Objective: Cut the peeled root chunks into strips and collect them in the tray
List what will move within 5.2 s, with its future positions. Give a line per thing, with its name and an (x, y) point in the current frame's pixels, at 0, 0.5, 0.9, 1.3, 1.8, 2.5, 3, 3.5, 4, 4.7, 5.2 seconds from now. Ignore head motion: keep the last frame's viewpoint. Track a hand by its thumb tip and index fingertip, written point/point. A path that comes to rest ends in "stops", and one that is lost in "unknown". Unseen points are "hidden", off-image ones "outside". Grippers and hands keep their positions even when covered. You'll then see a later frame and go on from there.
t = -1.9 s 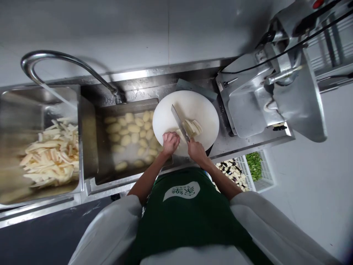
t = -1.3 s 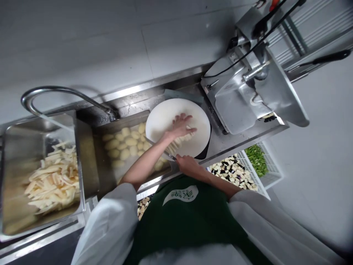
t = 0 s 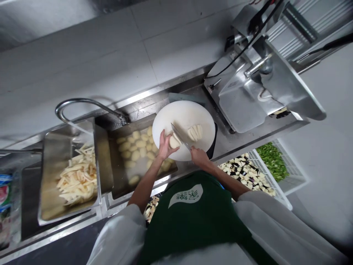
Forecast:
steel cleaver with black handle: (181, 136) (182, 140) (182, 140) (183, 141) (176, 136) (176, 137) (176, 140) (176, 142) (194, 135) (224, 145) (215, 135)
pale peeled root piece: (174, 141) (179, 145) (179, 146) (179, 148) (178, 146) (176, 146) (174, 146) (177, 146) (179, 143) hidden hidden
left hand: (178, 148)/(173, 137) (182, 151)/(179, 138) (183, 153)/(178, 139) (180, 147)/(181, 147) (180, 147)/(182, 147) (179, 148)/(180, 147) (177, 149)/(179, 149) (177, 150)/(180, 149) (176, 150)/(181, 144) (192, 145)/(206, 131) (200, 147)/(205, 127)
right hand: (192, 152)/(192, 151) (194, 156)/(193, 154) (194, 156)/(193, 155) (195, 158)/(195, 157) (190, 155)/(189, 154) (188, 156)/(188, 157) (187, 156)/(188, 157) (186, 158)/(187, 159) (203, 152)/(204, 153) (226, 159)/(226, 161) (218, 151)/(217, 153)

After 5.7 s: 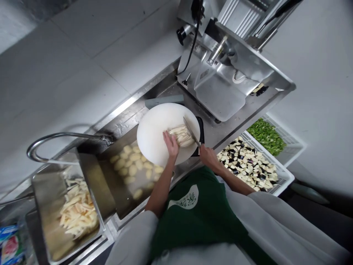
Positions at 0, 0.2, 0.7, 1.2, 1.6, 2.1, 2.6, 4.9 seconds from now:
steel cleaver with black handle: (192, 132) (192, 133) (199, 130) (195, 130) (190, 132) (189, 133) (188, 134) (206, 141)
left hand: (174, 137)/(167, 129) (179, 137)/(176, 131) (201, 152)/(204, 153) (182, 146)/(183, 146) (183, 139)/(183, 136) (180, 133)/(178, 126) (187, 148)/(178, 132) (190, 147)/(183, 130)
right hand: (201, 149)/(201, 150) (201, 148)/(202, 149) (209, 144)/(211, 144) (206, 145)/(207, 146) (202, 148)/(203, 150) (201, 148)/(202, 150) (200, 150)/(200, 151) (206, 152)/(212, 155)

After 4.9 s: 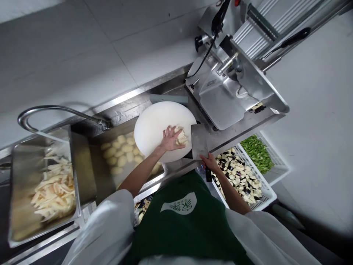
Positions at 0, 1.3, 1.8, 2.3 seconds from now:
steel cleaver with black handle: (200, 144) (86, 189) (29, 202) (145, 143)
bunch of pale root strips: (180, 135) (61, 179) (2, 214) (50, 190)
left hand: (184, 147)/(181, 130) (84, 175)/(56, 168) (30, 198)/(28, 186) (63, 174)/(47, 187)
right hand: (199, 154)/(204, 158) (81, 197)/(88, 192) (45, 208)/(48, 203) (151, 157)/(157, 156)

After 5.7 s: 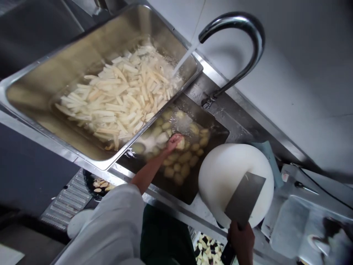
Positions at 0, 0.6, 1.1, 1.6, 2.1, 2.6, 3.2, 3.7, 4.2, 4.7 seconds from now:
steel cleaver with black handle: (244, 201) (246, 202) (247, 206) (240, 210) (249, 222) (240, 185) (244, 196) (241, 198) (238, 200) (231, 185)
peeled yellowish root chunk: hidden (189, 161) (242, 206) (236, 198) (234, 195) (234, 195) (231, 198) (229, 198) (226, 201) (228, 199)
right hand: (233, 220)/(234, 225) (240, 220)/(239, 223) (250, 232)/(244, 228) (244, 235)/(238, 230) (258, 263)/(251, 259) (241, 215)/(235, 208) (245, 224)/(239, 219) (243, 232)/(237, 227) (243, 240)/(239, 233) (234, 216)/(229, 209)

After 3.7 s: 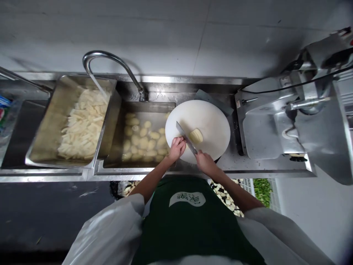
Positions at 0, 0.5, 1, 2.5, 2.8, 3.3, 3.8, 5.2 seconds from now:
steel cleaver with black handle: (186, 138) (185, 140) (180, 135) (178, 139) (215, 136) (202, 161) (218, 150) (198, 148)
peeled yellowish root chunk: (181, 144) (181, 146) (182, 144) (176, 147) (184, 144) (179, 130) (186, 130) (182, 127)
yellowish root half: (196, 136) (196, 136) (196, 136) (196, 136) (196, 136) (196, 136) (196, 136) (191, 147)
left hand: (185, 145)/(187, 143) (183, 146)/(186, 145) (181, 148)/(184, 147) (178, 151)/(183, 148) (178, 146)/(190, 142) (185, 133)/(178, 129) (187, 135)/(183, 125) (192, 148)/(194, 147)
right hand: (196, 156)/(197, 157) (197, 160)/(198, 159) (190, 151)/(190, 151) (189, 155)/(191, 155) (217, 157)/(218, 158) (215, 180)/(215, 181) (221, 166)/(221, 168) (208, 167)/(207, 167)

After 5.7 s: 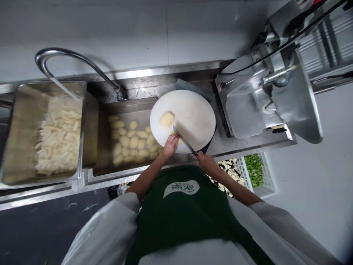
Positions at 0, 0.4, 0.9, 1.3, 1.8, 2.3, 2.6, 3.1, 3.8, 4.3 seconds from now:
steel cleaver with black handle: (185, 141) (184, 142) (181, 141) (184, 146) (196, 137) (189, 135) (187, 134) (187, 134) (199, 132) (196, 135)
peeled yellowish root chunk: (167, 119) (167, 119) (167, 119) (168, 116) (175, 123) (176, 131) (174, 130) (172, 128) (189, 132) (191, 135)
yellowish root half: (178, 140) (177, 140) (177, 139) (179, 136) (196, 127) stops
left hand: (178, 140)/(181, 139) (178, 141)/(181, 140) (178, 143)/(181, 142) (170, 119)/(163, 113) (178, 129)/(175, 117) (180, 136)/(177, 125) (175, 134)/(175, 125) (175, 134)/(171, 125) (189, 137)/(189, 126) (194, 139)/(192, 130)
right hand: (196, 155)/(197, 156) (195, 157)/(196, 157) (193, 156)/(195, 157) (198, 159)/(199, 160) (204, 153)/(205, 154) (198, 151)/(198, 152) (195, 149)/(196, 150) (195, 150)/(196, 150) (205, 147)/(206, 148) (204, 152)/(205, 153)

